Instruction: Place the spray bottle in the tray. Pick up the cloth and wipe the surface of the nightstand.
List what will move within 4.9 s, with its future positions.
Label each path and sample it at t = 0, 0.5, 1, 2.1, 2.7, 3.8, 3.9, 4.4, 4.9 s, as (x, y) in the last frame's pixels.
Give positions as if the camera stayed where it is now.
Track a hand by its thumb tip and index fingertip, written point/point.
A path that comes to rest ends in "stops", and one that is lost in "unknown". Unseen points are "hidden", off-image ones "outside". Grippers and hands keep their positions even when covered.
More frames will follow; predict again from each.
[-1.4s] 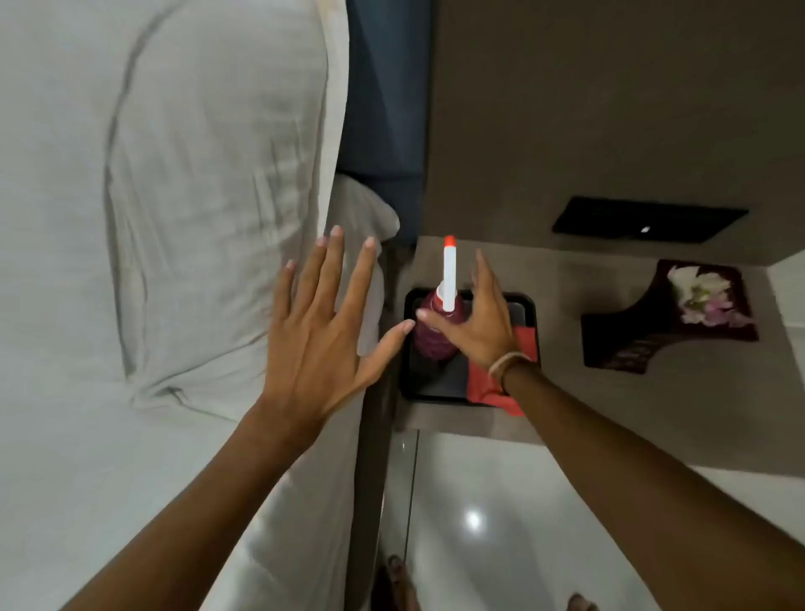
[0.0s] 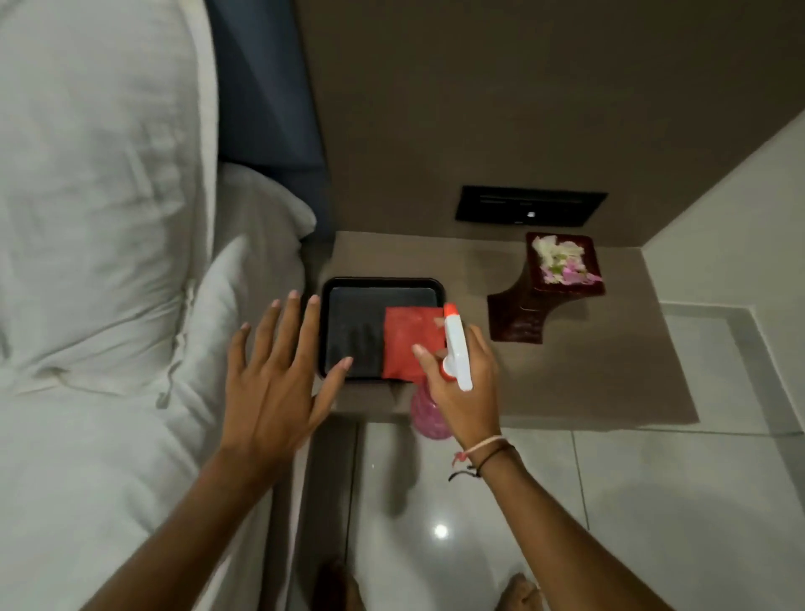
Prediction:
pink spray bottle with white and red nozzle: (440, 391) (313, 294) (422, 230) stops
red cloth: (411, 341) (411, 341) (411, 341) (555, 417) (583, 432) (532, 378) (539, 377) (549, 338) (555, 329)
left hand: (340, 356)/(301, 303) (287, 324)/(259, 279) (395, 365)/(388, 355) (618, 285)/(592, 232) (605, 298)/(600, 253) (599, 257)/(599, 232) (596, 257)/(598, 230) (599, 257)/(599, 228) (592, 258)/(592, 225)
right hand: (417, 347)/(439, 322) (311, 277)/(337, 254) (453, 362)/(455, 345) (571, 403)/(543, 387) (582, 425)/(565, 410) (503, 399)/(511, 358) (518, 402)/(540, 361) (531, 347)/(529, 326) (520, 335)/(555, 303)

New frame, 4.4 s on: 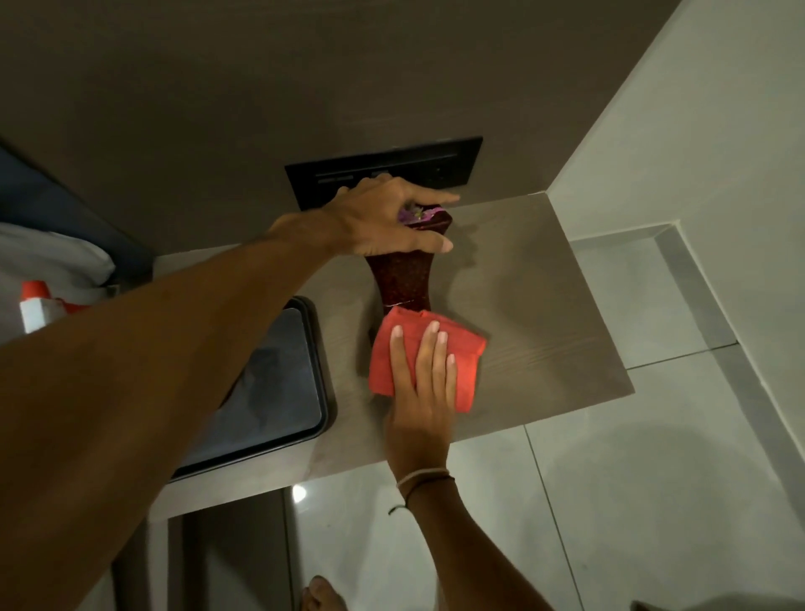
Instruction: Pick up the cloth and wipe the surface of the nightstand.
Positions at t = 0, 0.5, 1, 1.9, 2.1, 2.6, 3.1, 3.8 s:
red cloth: (426, 359) (428, 348) (400, 359) (385, 366) (382, 360) (404, 371) (431, 394) (447, 454)
dark red vase with flowers: (406, 287) (403, 284) (406, 288) (407, 289) (408, 293) (405, 292) (405, 292) (431, 278)
left hand: (456, 244)/(459, 194) (450, 245)/(451, 191) (449, 247)/(453, 194) (450, 252)/(454, 199) (450, 256)/(454, 202) (451, 254)/(456, 199) (448, 255)/(460, 193) (464, 307)/(443, 209)
right hand: (408, 374)/(408, 339) (393, 358)/(427, 308) (386, 384)/(397, 338) (355, 378)/(356, 338) (373, 378)/(377, 341) (380, 386)/(376, 354) (403, 405)/(404, 373) (451, 425)/(461, 402)

